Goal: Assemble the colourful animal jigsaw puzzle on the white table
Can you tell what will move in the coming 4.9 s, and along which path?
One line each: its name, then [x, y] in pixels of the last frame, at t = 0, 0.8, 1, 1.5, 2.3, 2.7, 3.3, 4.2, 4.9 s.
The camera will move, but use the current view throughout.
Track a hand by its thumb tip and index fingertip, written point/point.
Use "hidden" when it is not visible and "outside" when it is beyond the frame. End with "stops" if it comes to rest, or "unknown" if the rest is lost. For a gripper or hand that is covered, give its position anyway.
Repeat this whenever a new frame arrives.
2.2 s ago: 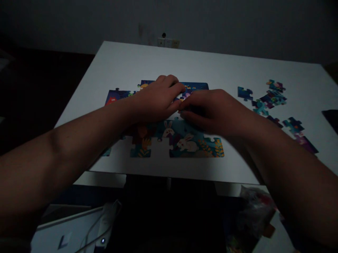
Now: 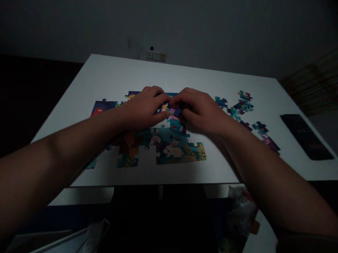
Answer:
dark blue puzzle piece with green leaves: [178, 111] [190, 105] [190, 105] [193, 104] [188, 102] [180, 113] [191, 129] [184, 112] [163, 97]
puzzle piece with yellow and pink pattern: [166, 109] [164, 107] [164, 107] [162, 105] [161, 109] [161, 109] [160, 109] [159, 109] hidden
left hand: [169, 115]/[171, 105] [171, 113]/[171, 104] [171, 114]/[171, 106] [169, 107]/[167, 106] [168, 110]/[168, 110] [167, 111]/[169, 111] [167, 111]/[168, 112] [166, 109]/[169, 111] [167, 90]/[163, 86]
right hand: [184, 115]/[169, 109] [193, 99]/[186, 103] [194, 98]/[186, 102] [197, 100]/[184, 97] [191, 102]/[183, 96] [184, 116]/[177, 107] [197, 135]/[189, 129] [189, 110]/[186, 104] [199, 103]/[197, 105]

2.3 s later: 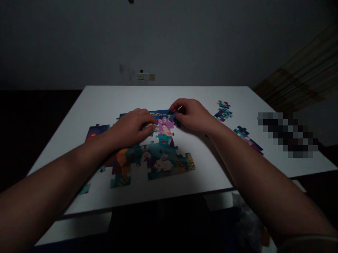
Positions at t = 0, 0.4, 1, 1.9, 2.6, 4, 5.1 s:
dark blue puzzle piece with green leaves: [174, 117] [166, 129] [178, 142] [170, 127] [150, 116] [163, 126] [156, 120]
puzzle piece with yellow and pink pattern: [150, 126] [150, 127] [149, 127] [148, 127] hidden hidden [148, 133]
left hand: [155, 127]/[157, 126] [155, 128]/[157, 127] [155, 128]/[157, 128] [154, 127]/[157, 127] [152, 110]/[150, 106] [160, 127]/[161, 122] [153, 116]/[151, 113]
right hand: [176, 117]/[168, 113] [169, 131]/[162, 124] [183, 146]/[176, 142] [174, 125]/[170, 120] [184, 117]/[183, 118] [159, 111]/[163, 113] [162, 111]/[164, 116]

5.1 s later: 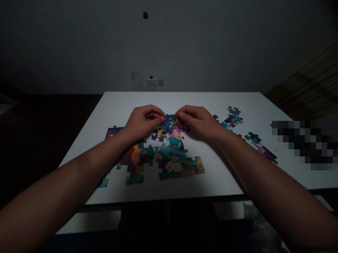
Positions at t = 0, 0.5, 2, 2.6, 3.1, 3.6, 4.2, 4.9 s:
dark blue puzzle piece with green leaves: [168, 124] [141, 87] [119, 124] [120, 124] [118, 124] [118, 124] [113, 126] [130, 123]
left hand: [166, 120]/[164, 116] [135, 86]/[129, 80] [115, 121]/[118, 119] [116, 123]/[117, 119] [110, 120]/[116, 120] [113, 121]/[116, 119] [118, 128]/[119, 126] [135, 124]/[134, 123]
right hand: [175, 115]/[176, 120] [176, 119]/[177, 121] [173, 126]/[174, 129] [173, 127]/[174, 130] [172, 127]/[174, 130] [172, 127]/[173, 130] [172, 126]/[175, 130] [175, 125]/[173, 128]

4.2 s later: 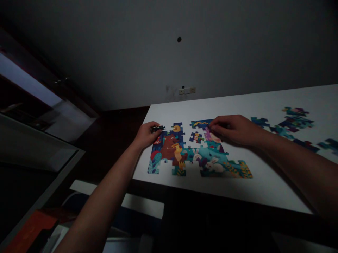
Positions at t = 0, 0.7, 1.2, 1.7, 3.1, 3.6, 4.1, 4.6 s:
dark blue puzzle piece with green leaves: [157, 129] [170, 126] [168, 126] [165, 127] [167, 125] [167, 124] [166, 125] [166, 127]
left hand: [161, 131]/[161, 129] [175, 127]/[173, 126] [171, 128]/[171, 125] [166, 127]/[168, 124] [168, 124]/[172, 119] [167, 126]/[171, 117] [167, 125]/[171, 118] [169, 128]/[171, 122]

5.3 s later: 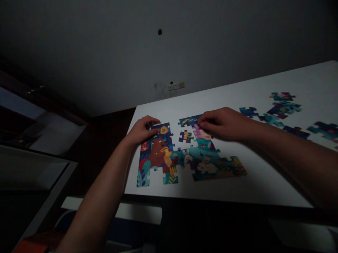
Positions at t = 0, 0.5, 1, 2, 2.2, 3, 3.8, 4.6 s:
puzzle piece with yellow and pink pattern: [186, 136] [186, 136] [186, 136] [182, 138] [183, 139] [179, 132] stops
left hand: [159, 130]/[159, 124] [150, 120]/[148, 124] [153, 120]/[147, 128] [174, 113]/[172, 119] stops
right hand: [200, 125]/[198, 128] [210, 109]/[204, 110] [195, 127]/[193, 129] [184, 142]/[184, 138] [184, 143]/[183, 136] [179, 134]/[179, 131] [178, 136]/[176, 132] [177, 136]/[174, 134]

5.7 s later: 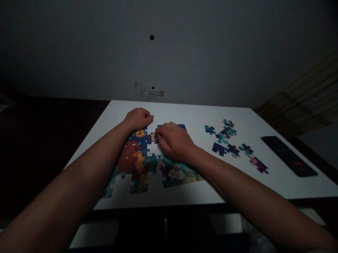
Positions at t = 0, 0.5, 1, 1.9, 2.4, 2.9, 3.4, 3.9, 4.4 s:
blue and teal puzzle piece: [210, 130] [210, 127] [205, 128] [191, 149] [192, 148] [192, 150] [194, 146] [194, 153] [195, 154]
right hand: [159, 138]/[155, 137] [216, 133]/[207, 125] [207, 133]/[203, 128] [188, 151]/[183, 145] [182, 138]/[193, 143] [189, 151]/[182, 147] [193, 147]/[186, 140] [194, 155]/[184, 148] [194, 155]/[186, 152]

